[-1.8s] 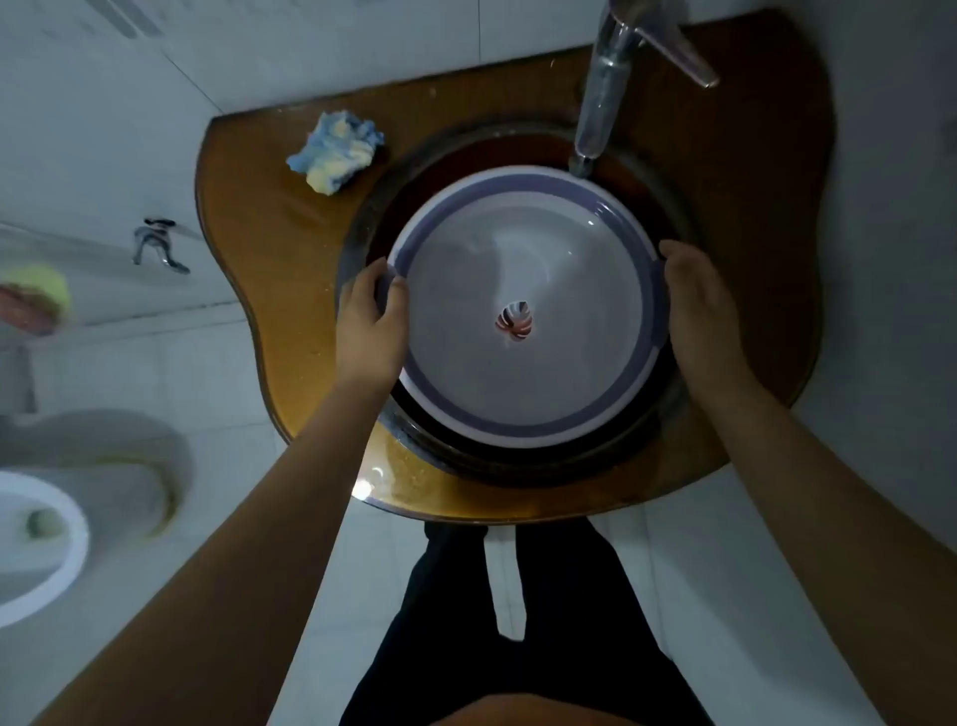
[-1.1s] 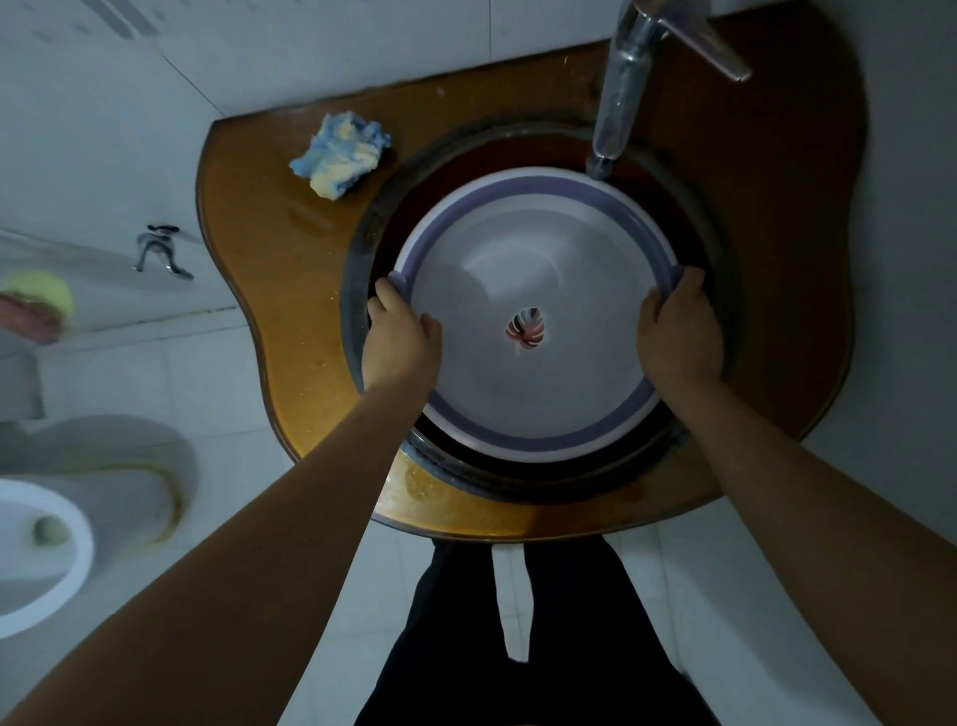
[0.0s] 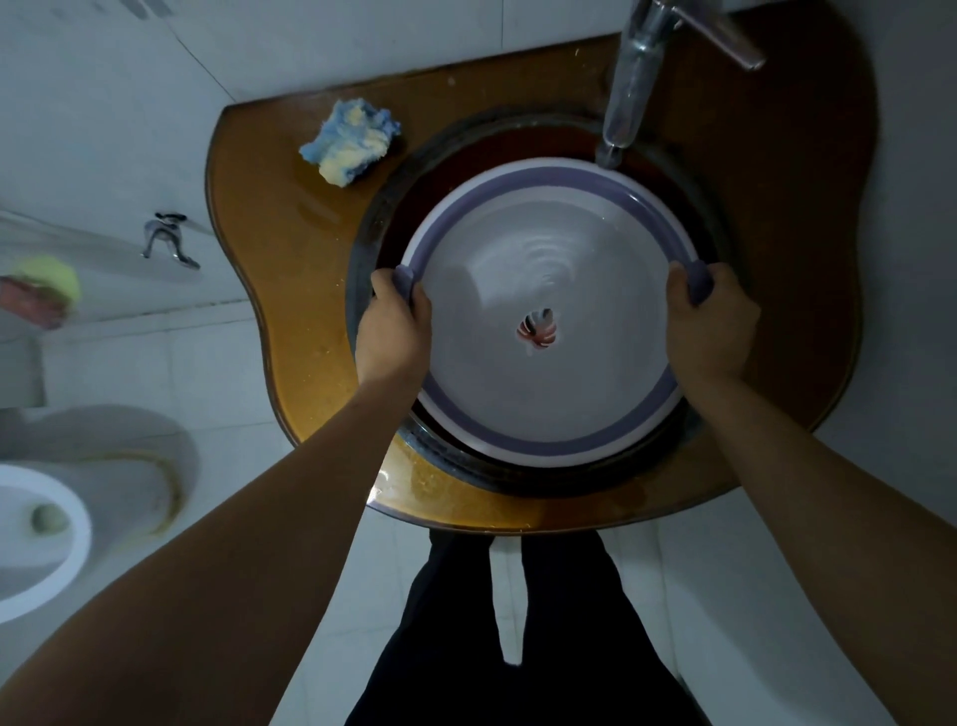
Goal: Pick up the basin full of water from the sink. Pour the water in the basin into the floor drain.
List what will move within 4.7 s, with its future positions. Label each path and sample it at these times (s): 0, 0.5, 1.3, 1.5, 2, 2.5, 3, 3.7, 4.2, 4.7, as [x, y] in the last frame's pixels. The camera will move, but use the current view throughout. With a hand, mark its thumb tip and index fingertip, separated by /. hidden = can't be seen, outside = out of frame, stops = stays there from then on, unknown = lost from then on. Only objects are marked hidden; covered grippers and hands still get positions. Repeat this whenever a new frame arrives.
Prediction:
white plastic basin with purple rim: [547, 311] [545, 339] [468, 342] [425, 344] [159, 418] outside outside outside [196, 599] [282, 529]
left hand: [415, 286]/[399, 283] [400, 301]/[388, 298] [291, 295]/[288, 301] [222, 296]/[236, 306] outside outside outside outside [95, 672]/[119, 659] [214, 582]/[218, 575]
right hand: [679, 262]/[685, 282] [684, 279]/[687, 304] [639, 263]/[642, 297] [614, 243]/[621, 284] [412, 178]/[467, 249] outside/[133, 304] outside/[19, 549] [74, 563]/[151, 553] [197, 492]/[232, 504] [279, 453]/[303, 456]

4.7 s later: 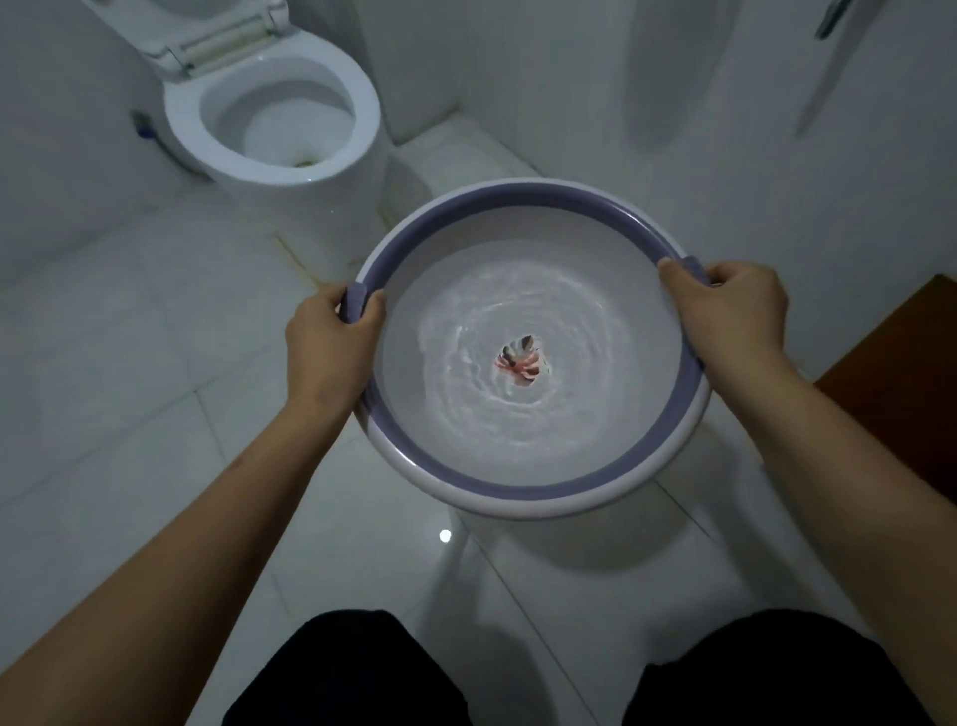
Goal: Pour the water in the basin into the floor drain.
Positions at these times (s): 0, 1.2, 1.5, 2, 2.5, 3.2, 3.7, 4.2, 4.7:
white plastic basin with purple rim: [528, 349] [541, 478] [548, 506] [576, 539] [604, 555] [617, 557] [615, 554] [618, 548] [620, 546]
left hand: [376, 291]/[381, 299] [445, 418]/[443, 437] [455, 441]/[452, 474] [475, 480]/[475, 514] [495, 496]/[498, 530] [506, 493]/[509, 532] [503, 491]/[507, 531] stops
right hand: [672, 263]/[686, 307] [628, 418]/[638, 454] [633, 439]/[636, 479] [645, 460]/[659, 500] [667, 469]/[682, 509] [679, 471]/[694, 510] [677, 468]/[690, 510] [679, 463]/[695, 503] [679, 461]/[698, 502]

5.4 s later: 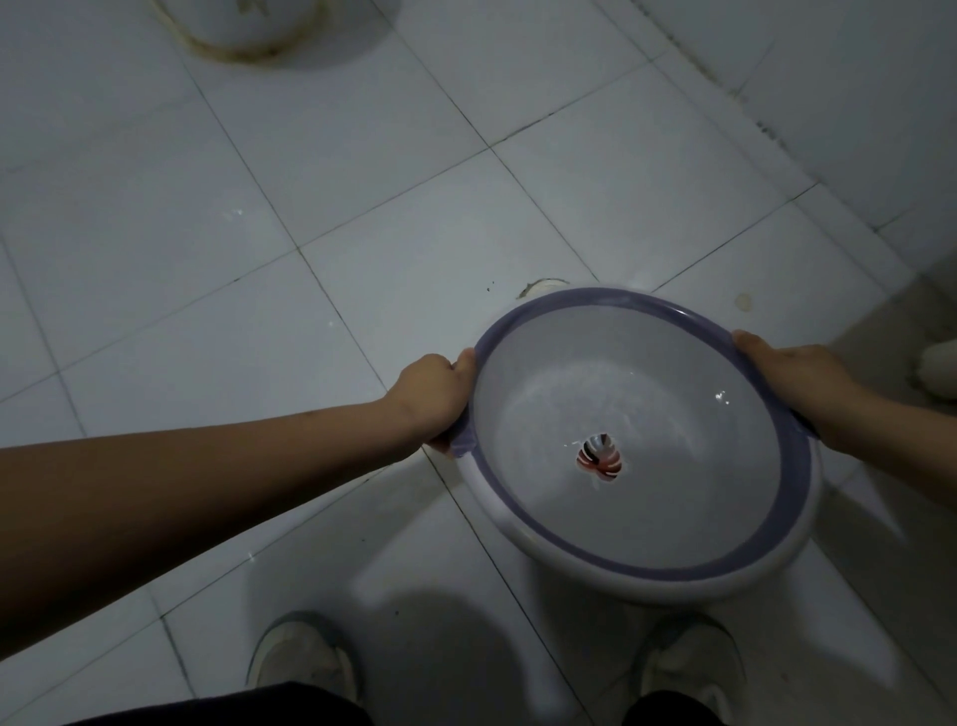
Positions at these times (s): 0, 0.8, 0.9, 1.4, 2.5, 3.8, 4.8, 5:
white plastic basin with purple rim: [634, 445] [636, 448] [636, 448] [639, 446] [659, 442] [673, 433] [696, 430] [700, 427]
left hand: [465, 342]/[468, 404] [465, 349]/[469, 408] [465, 349]/[469, 407] [466, 350]/[470, 410] [476, 357]/[484, 413] [486, 363]/[495, 410] [497, 362]/[504, 409] [494, 360]/[503, 411]
right hand: [737, 326]/[750, 387] [733, 330]/[751, 386] [733, 331]/[749, 386] [733, 330]/[753, 384] [741, 315]/[770, 369] [745, 299]/[774, 357] [762, 287]/[797, 341] [763, 283]/[799, 338]

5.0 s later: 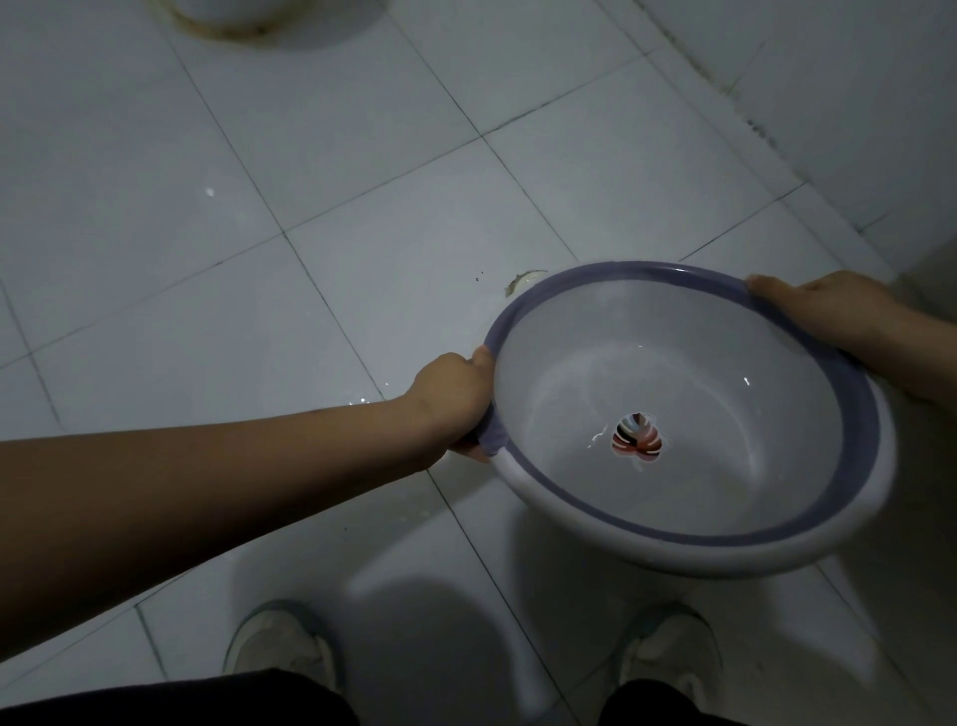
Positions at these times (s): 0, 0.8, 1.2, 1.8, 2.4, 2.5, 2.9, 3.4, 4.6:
left hand: [480, 349]/[489, 400] [489, 360]/[492, 398] [490, 350]/[484, 387] [489, 361]/[484, 393] [479, 361]/[488, 398] [481, 365]/[489, 396] [478, 357]/[488, 392] [481, 363]/[490, 394] [482, 371]/[487, 399]
right hand: [749, 277]/[783, 334] [750, 275]/[788, 326] [750, 273]/[792, 323] [746, 273]/[791, 316] [744, 268]/[794, 309] [745, 269]/[795, 307] [743, 274]/[793, 310] [742, 275]/[793, 311] [736, 277]/[792, 299]

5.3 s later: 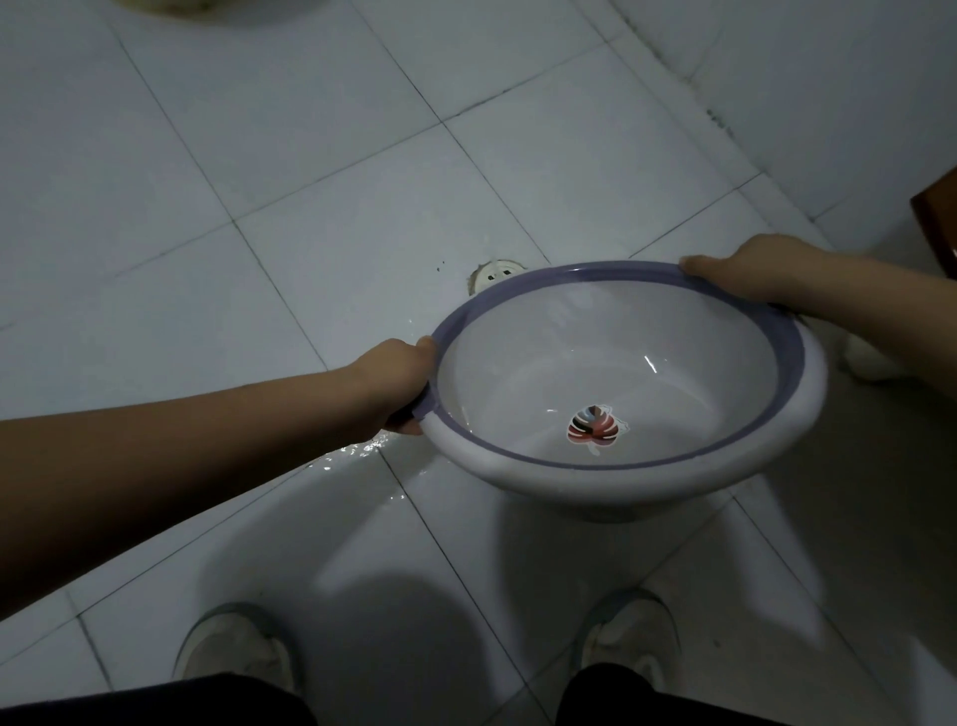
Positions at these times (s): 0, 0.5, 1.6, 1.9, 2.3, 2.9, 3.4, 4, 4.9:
white plastic basin with purple rim: [619, 388] [632, 385] [634, 366] [635, 364] [636, 365] [633, 352] [621, 345] [611, 333] [606, 326]
left hand: [431, 355]/[436, 382] [439, 343]/[452, 381] [439, 338]/[454, 381] [441, 337]/[454, 379] [451, 331]/[460, 375] [458, 348]/[458, 364] [453, 359]/[452, 367] stops
right hand: [684, 260]/[738, 281] [686, 255]/[748, 267] [680, 224]/[736, 219] [680, 225]/[738, 219] [680, 229]/[736, 223] [686, 222]/[739, 221] [680, 217]/[730, 218] [682, 202]/[708, 209] [676, 197]/[694, 214]

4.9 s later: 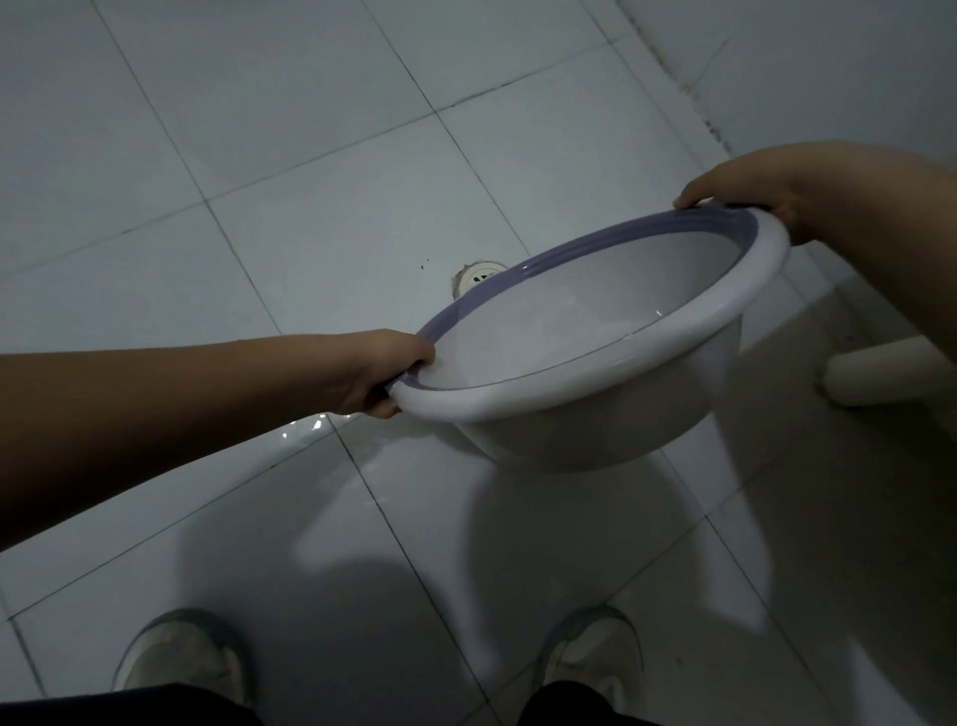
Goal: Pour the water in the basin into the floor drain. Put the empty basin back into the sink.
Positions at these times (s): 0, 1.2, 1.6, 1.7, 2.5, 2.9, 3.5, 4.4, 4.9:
white plastic basin with purple rim: [591, 341] [576, 338] [567, 325] [561, 322] [553, 321] [512, 324] [495, 305] hidden hidden
left hand: [429, 364]/[426, 371] [450, 398]/[441, 415] unknown

